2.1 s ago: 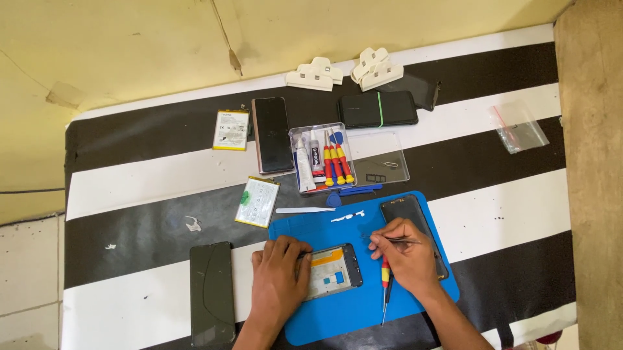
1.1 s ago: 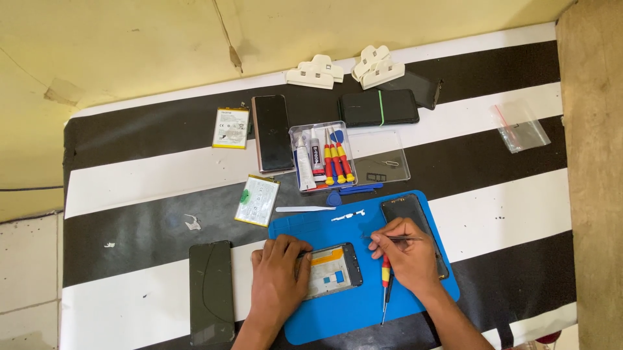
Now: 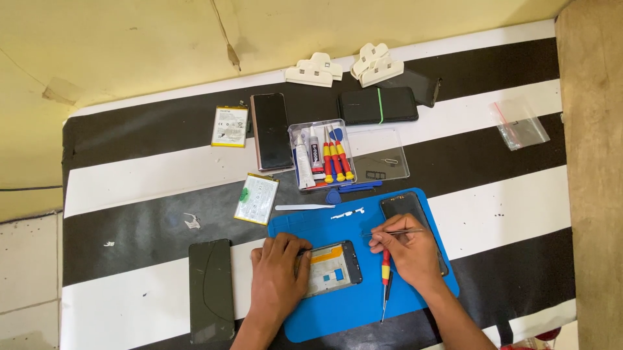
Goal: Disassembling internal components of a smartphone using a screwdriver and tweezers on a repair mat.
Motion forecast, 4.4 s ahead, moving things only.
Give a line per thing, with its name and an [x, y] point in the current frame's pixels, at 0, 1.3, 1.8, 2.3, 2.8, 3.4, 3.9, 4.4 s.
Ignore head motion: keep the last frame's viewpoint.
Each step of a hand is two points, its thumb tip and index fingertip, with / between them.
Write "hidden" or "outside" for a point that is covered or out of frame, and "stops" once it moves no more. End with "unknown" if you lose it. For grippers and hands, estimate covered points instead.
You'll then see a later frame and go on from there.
metal tweezers: [396, 231] [396, 234] [389, 235] [381, 226] [380, 225] [373, 222] [338, 224] [330, 239]
left hand: [308, 254]/[309, 247] [309, 254]/[309, 248] [309, 255]/[309, 246] [309, 254]/[309, 247] [309, 254]/[309, 247] [294, 246]/[295, 238] [293, 245]/[297, 227] [294, 244]/[295, 227]
right hand: [376, 234]/[381, 233] [377, 235]/[381, 235] [370, 236]/[376, 236] [365, 226]/[379, 217] [365, 224]/[377, 216] [356, 232]/[358, 224] [323, 229]/[324, 221] [313, 239]/[316, 237]

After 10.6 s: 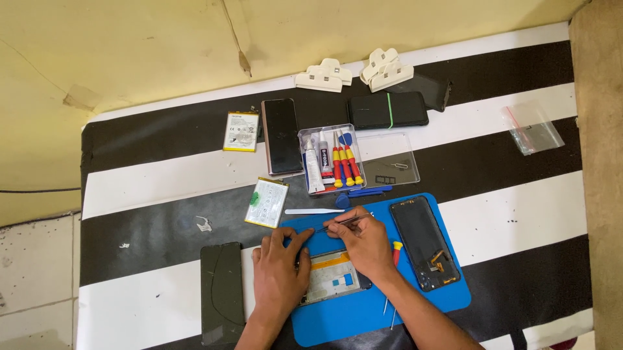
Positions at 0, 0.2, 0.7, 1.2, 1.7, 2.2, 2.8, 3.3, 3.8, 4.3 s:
metal tweezers: [345, 222] [344, 222] [344, 222] [344, 222] [345, 222] [344, 222] [345, 224] [373, 221] [387, 228] [379, 228]
left hand: [306, 250]/[308, 229] [305, 250]/[309, 230] [305, 250]/[310, 231] [305, 250]/[310, 231] [305, 250]/[310, 231] [305, 251]/[310, 232] [306, 249]/[303, 224] [306, 250]/[305, 227] [338, 273]/[341, 250] [334, 271]/[339, 248]
right hand: [332, 223]/[333, 222] [332, 224]/[333, 222] [332, 224]/[332, 223] [331, 225]/[332, 223] [331, 224]/[333, 223] [330, 225]/[331, 224] [330, 225]/[332, 224] [355, 226]/[357, 222] [375, 236]/[375, 220] [367, 234]/[368, 217]

